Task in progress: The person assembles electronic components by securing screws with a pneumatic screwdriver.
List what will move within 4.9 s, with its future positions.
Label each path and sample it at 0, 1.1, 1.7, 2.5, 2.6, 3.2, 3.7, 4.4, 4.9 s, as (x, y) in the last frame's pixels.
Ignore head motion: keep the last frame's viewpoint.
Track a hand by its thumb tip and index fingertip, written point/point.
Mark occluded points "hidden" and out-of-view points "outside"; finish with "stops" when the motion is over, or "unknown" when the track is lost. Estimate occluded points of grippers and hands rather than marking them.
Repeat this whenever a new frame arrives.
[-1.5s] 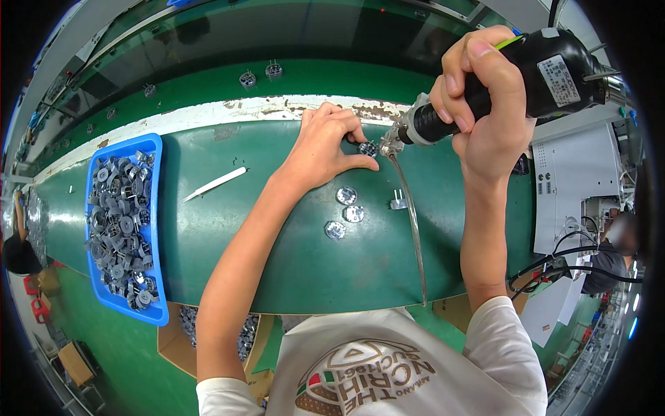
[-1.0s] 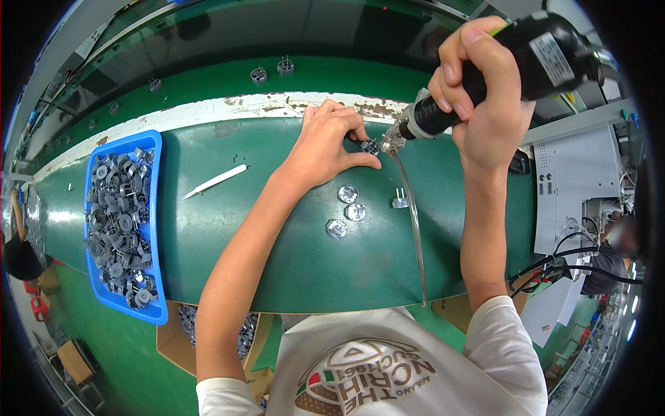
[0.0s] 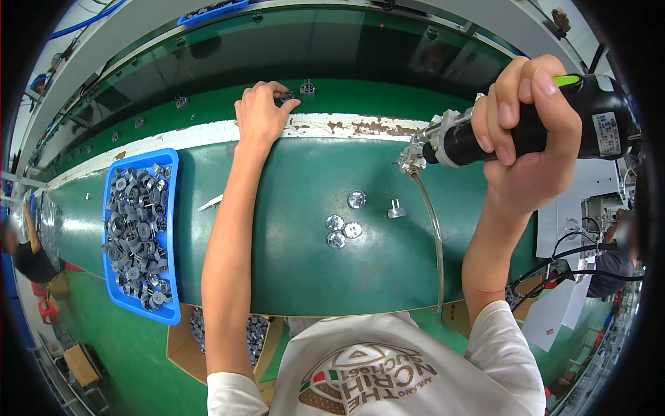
black pneumatic screwdriver: (519, 130) (462, 95) (496, 157) (465, 102) (462, 97) (508, 160) (520, 131) (472, 97) (457, 95)
round gray plug component: (285, 97) (365, 166) (359, 165) (360, 165) (361, 165) (356, 188) stops
round gray plug component: (181, 102) (181, 102) (181, 102) (181, 102) (181, 102) (181, 102) (267, 92) (368, 162) (367, 163)
left hand: (296, 102)/(283, 93) (369, 184)/(363, 161) (371, 186)/(357, 159) (372, 185)/(355, 158) (372, 185)/(355, 158) (327, 156)/(317, 126) (279, 93)/(268, 86) (368, 176)/(381, 135) (370, 176)/(380, 136)
right hand: (551, 82)/(523, 89) (445, 58)/(427, 72) (589, 123)/(565, 118) (452, 66)/(437, 79) (446, 60)/(433, 75) (591, 116)/(564, 108) (556, 88)/(523, 87) (470, 54)/(443, 56) (456, 57)/(430, 52)

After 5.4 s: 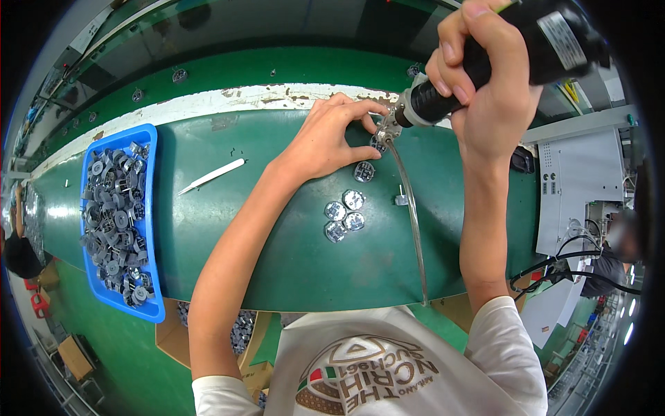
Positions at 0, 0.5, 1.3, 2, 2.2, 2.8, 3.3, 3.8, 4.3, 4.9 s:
black pneumatic screwdriver: (490, 60) (541, 132) (508, 94) (519, 106) (529, 119) (540, 133) (536, 129) stops
left hand: (373, 155)/(386, 112) (373, 155)/(388, 110) (372, 154)/(385, 110) (374, 157)/(388, 114) (377, 157)/(387, 123) (381, 154)/(375, 126) (378, 150)/(380, 140) stops
right hand: outside/(464, 19) (623, 128)/(600, 98) (522, 50)/(497, 57) (549, 72)/(520, 63) (580, 89)/(551, 74) (611, 114)/(584, 102) (608, 110)/(580, 98) (607, 108)/(579, 95) (615, 116)/(585, 98) (616, 118)/(586, 97)

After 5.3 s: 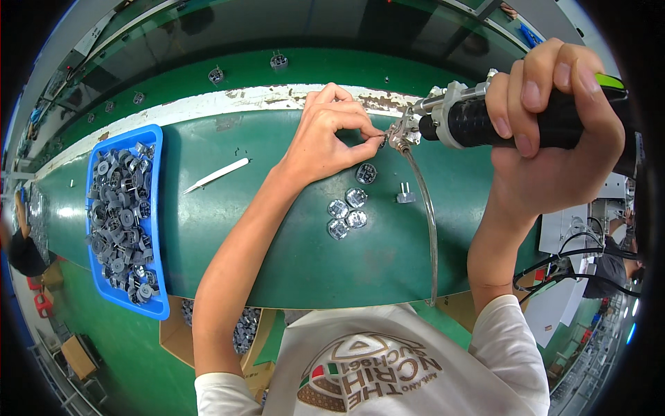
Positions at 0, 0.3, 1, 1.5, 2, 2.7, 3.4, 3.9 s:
black pneumatic screwdriver: (523, 119) (529, 121) (506, 86) (492, 79) (530, 116) (544, 106) (495, 90) (475, 68)
round gray plug component: (366, 174) (366, 174) (366, 174) (366, 174) (369, 183) (367, 189) stops
round gray plug component: (377, 140) (377, 140) (369, 138) (369, 138) (370, 153) (353, 175) stops
round gray plug component: (279, 62) (279, 62) (279, 62) (279, 62) (279, 62) (380, 134) (372, 144) (371, 143)
left hand: (374, 142)/(372, 139) (374, 150)/(381, 128) (375, 155)/(356, 133) (375, 155)/(357, 132) (370, 167)/(356, 135) (370, 146)/(372, 124) (366, 161)/(366, 138) (368, 163)/(366, 136)
right hand: (598, 95)/(568, 80) (605, 101)/(573, 83) (524, 44)/(496, 44) (498, 33)/(475, 37) (611, 90)/(576, 60) (599, 79)/(566, 65) (534, 51)/(488, 40) (511, 45)/(471, 41)

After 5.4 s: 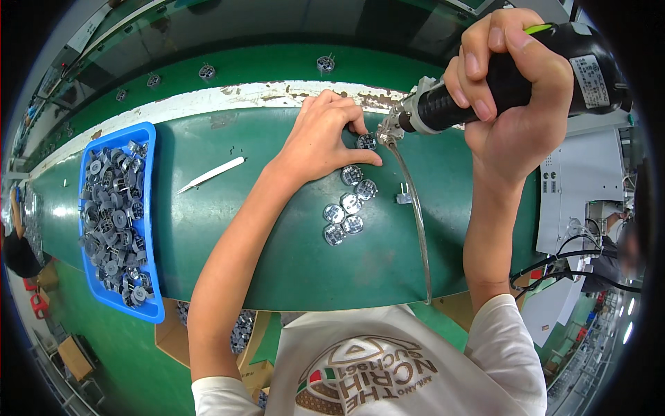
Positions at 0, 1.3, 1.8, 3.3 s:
black pneumatic screwdriver: (504, 83) (536, 120) (547, 111) (566, 124)
left hand: (373, 163)/(354, 137) (375, 143)/(373, 134) (356, 155)/(358, 129) (354, 165)/(363, 141)
right hand: (532, 40)/(495, 36) (618, 114)/(593, 89) (613, 96)/(590, 85) unknown

